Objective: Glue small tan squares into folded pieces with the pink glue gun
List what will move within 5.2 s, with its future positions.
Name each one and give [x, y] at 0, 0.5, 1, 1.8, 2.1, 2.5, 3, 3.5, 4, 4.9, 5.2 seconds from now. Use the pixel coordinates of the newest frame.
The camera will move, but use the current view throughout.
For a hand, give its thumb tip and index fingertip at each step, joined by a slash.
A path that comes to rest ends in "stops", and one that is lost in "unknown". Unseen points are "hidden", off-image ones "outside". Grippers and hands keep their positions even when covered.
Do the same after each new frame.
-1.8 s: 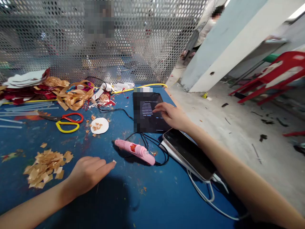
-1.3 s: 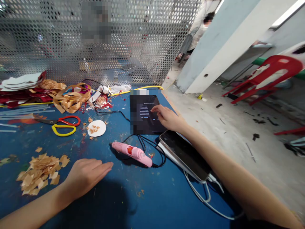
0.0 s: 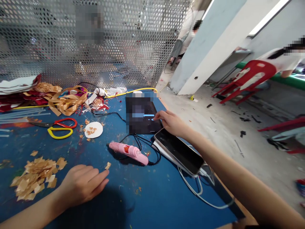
small tan square: [108, 165] [108, 166] [108, 169] [129, 191] [130, 195] [129, 195] [129, 195] [129, 195] hidden hidden [129, 192]
left hand: [106, 177]/[108, 173] [104, 173]/[106, 170] [104, 172]/[106, 170] [122, 192]/[119, 203] [123, 197]/[119, 206] [124, 197]/[120, 205] [123, 204]/[126, 200] [126, 200]/[127, 200] [125, 201]/[127, 200] [122, 195]/[126, 199] [122, 197]/[127, 195]
right hand: [164, 120]/[155, 119] [154, 182]/[145, 190] [135, 203]/[127, 209] [134, 198]/[133, 201] [133, 200]/[140, 209] [132, 200]/[130, 199] [132, 201]/[127, 195] [131, 199]/[127, 194] [133, 200]/[128, 195] [130, 195]/[126, 189] [132, 194]/[125, 189]

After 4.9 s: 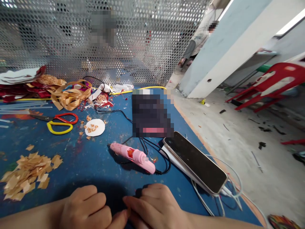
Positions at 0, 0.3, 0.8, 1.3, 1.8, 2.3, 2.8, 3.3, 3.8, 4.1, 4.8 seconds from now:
small tan square: hidden [129, 208] [129, 204] hidden hidden hidden [129, 198] [132, 191] [131, 193] [131, 194] [130, 205]
left hand: [120, 211]/[125, 216] [119, 215]/[125, 211] [118, 209]/[125, 207] [117, 210]/[124, 206] [118, 207]/[126, 204] [125, 203]/[127, 200] [125, 198]/[124, 198] [124, 196]/[127, 194] [125, 196]/[127, 195] [124, 197]/[126, 199] [124, 198]/[126, 205]
right hand: [130, 211]/[125, 202] [132, 210]/[125, 202] [133, 209]/[125, 200] [131, 210]/[125, 202] [134, 210]/[126, 204] [134, 205]/[127, 204] [133, 203]/[129, 201] [134, 196]/[132, 200] [131, 197]/[130, 200] [131, 199]/[131, 202] [134, 211]/[136, 214]

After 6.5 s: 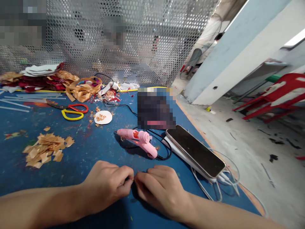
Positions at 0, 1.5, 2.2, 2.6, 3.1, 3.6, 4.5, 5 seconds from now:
pink glue gun: [138, 137] [138, 137] [138, 137] [138, 137] [138, 137] [138, 137] [135, 143] [148, 140]
left hand: [130, 172]/[128, 181] [132, 204]/[139, 199] [113, 146]/[115, 146] [88, 114]/[86, 118] [66, 146]/[71, 143] [66, 139]/[67, 142] [79, 143]/[83, 147] [107, 165]/[112, 169]
right hand: [137, 178]/[139, 184] [142, 208]/[150, 218] [131, 214]/[133, 217] [132, 212]/[131, 215] [133, 211]/[134, 218] [150, 155]/[158, 147] [140, 158]/[138, 148] [144, 154]/[145, 153]

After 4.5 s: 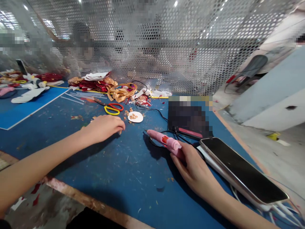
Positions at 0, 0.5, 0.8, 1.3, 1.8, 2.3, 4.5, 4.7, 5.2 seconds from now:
pink glue gun: [166, 141] [181, 140] [189, 146] [188, 158] [181, 154] [176, 157] hidden [166, 144] [157, 124]
small tan square: hidden [140, 154] [137, 143] [134, 139] [141, 147] stops
left hand: [121, 128]/[122, 133] [140, 152]/[143, 156] [135, 142]/[137, 144] [126, 143]/[131, 142] [128, 160]/[138, 147] [127, 158]/[136, 147] [126, 159]/[137, 148] [126, 159]/[137, 148] [125, 156]/[137, 147]
right hand: [172, 154]/[170, 145] [177, 150]/[178, 151] [173, 152]/[179, 154] [174, 159]/[176, 159] [169, 155]/[174, 157] [169, 157]/[172, 157] unknown

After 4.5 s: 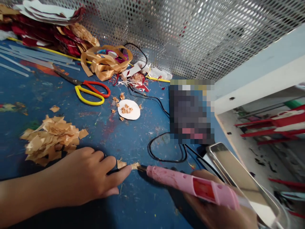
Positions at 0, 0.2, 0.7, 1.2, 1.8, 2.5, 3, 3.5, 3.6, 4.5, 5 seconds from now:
pink glue gun: hidden [194, 184] [169, 133] [165, 135] stops
small tan square: [135, 165] [136, 167] [135, 167] [135, 167] [136, 167] [134, 168] [131, 212] [136, 193] [136, 193] outside [132, 226]
small tan square: [121, 164] [121, 164] [121, 164] [121, 164] [121, 164] [124, 170] stops
left hand: [115, 188]/[132, 167] [115, 188]/[131, 167] [113, 183]/[131, 167] [111, 181]/[131, 166] [114, 179]/[126, 164] [119, 179]/[121, 168] [121, 173]/[123, 177] [129, 193]/[134, 196] [129, 193]/[134, 196] [132, 225]/outside [124, 212]/[122, 228]

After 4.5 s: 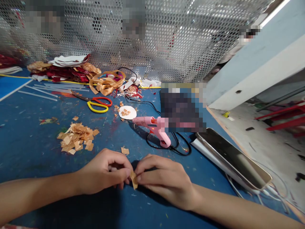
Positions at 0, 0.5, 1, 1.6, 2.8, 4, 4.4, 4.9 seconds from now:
small tan square: [134, 179] [132, 175] [135, 164] [134, 165] [134, 176] [135, 169] [135, 165] [125, 115]
left hand: [133, 175]/[130, 183] [128, 171]/[128, 183] [130, 170]/[133, 169] [130, 167]/[131, 171] [125, 173]/[128, 179] [130, 168]/[134, 169] [129, 167]/[136, 168] [121, 119]/[123, 119]
right hand: [145, 185]/[135, 187] [137, 178]/[134, 183] [138, 168]/[148, 168] [137, 169]/[148, 170] [140, 177]/[149, 188] [140, 168]/[140, 173] [137, 165]/[138, 170] [135, 169]/[135, 172]

